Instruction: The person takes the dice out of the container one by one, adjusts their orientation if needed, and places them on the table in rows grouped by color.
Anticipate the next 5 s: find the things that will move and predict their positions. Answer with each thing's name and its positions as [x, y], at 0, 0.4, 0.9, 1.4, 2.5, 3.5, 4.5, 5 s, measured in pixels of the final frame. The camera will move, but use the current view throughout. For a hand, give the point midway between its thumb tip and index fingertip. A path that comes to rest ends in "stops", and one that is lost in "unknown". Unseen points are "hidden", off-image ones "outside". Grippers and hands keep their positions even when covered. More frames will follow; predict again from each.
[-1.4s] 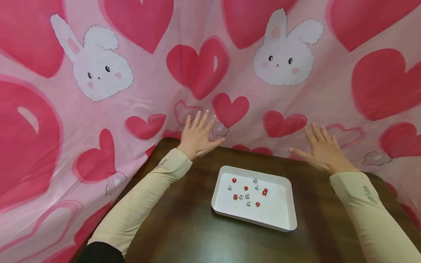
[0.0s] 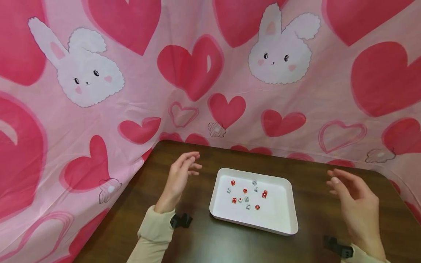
left hand: [197, 156] [210, 186] [214, 194] [215, 191] [226, 185] [229, 190] [230, 193] [230, 194]
right hand: [334, 175] [305, 204] [295, 211] stops

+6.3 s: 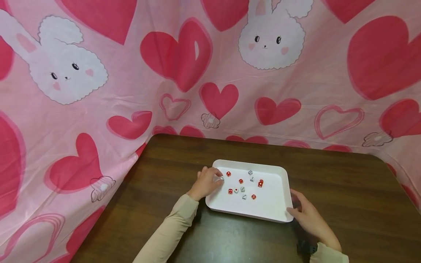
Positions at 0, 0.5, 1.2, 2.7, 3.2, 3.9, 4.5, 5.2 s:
white die with dark pips: [222, 178] [221, 178] [220, 179] [214, 185] [208, 195] [209, 212] [210, 218] [212, 218]
left hand: [223, 182] [222, 181] [222, 182] [215, 189] [208, 199] [209, 218] [209, 223] [211, 222]
right hand: [290, 202] [290, 201] [290, 202] [290, 201] [288, 200] [278, 206] [277, 204] [276, 202]

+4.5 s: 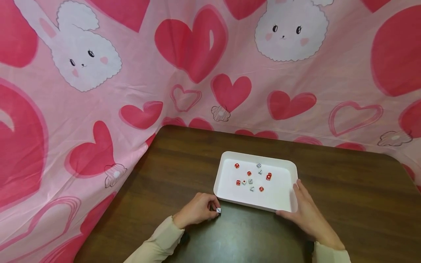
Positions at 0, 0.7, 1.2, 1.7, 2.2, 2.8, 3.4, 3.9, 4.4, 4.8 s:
left hand: [218, 215] [220, 214] [219, 219] [220, 218] [217, 218] [227, 199] [243, 179] [246, 179] [245, 180] [244, 183]

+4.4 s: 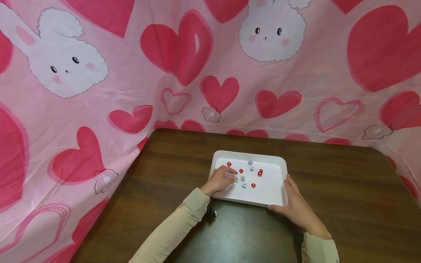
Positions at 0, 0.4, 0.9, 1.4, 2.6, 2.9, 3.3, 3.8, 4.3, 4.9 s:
left hand: [236, 179] [235, 182] [236, 183] [237, 183] [237, 180] [238, 179] [239, 179] [240, 181] [241, 185] [239, 192]

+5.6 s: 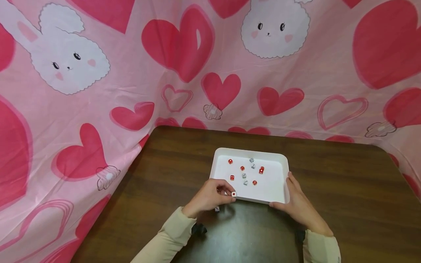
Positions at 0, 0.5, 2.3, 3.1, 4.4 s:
white die with a red dot: [234, 194] [231, 199] [232, 211] [231, 211] hidden
left hand: [235, 200] [232, 205] [232, 215] [231, 215] [235, 215]

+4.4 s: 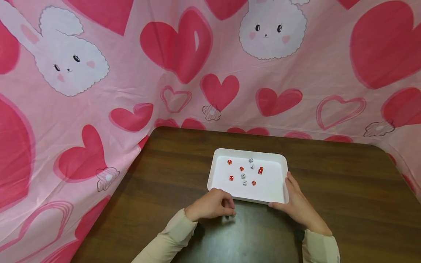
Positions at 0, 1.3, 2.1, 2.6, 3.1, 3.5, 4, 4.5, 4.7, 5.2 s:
left hand: [234, 215] [243, 181] [245, 184] [246, 185] [246, 187] [246, 189] stops

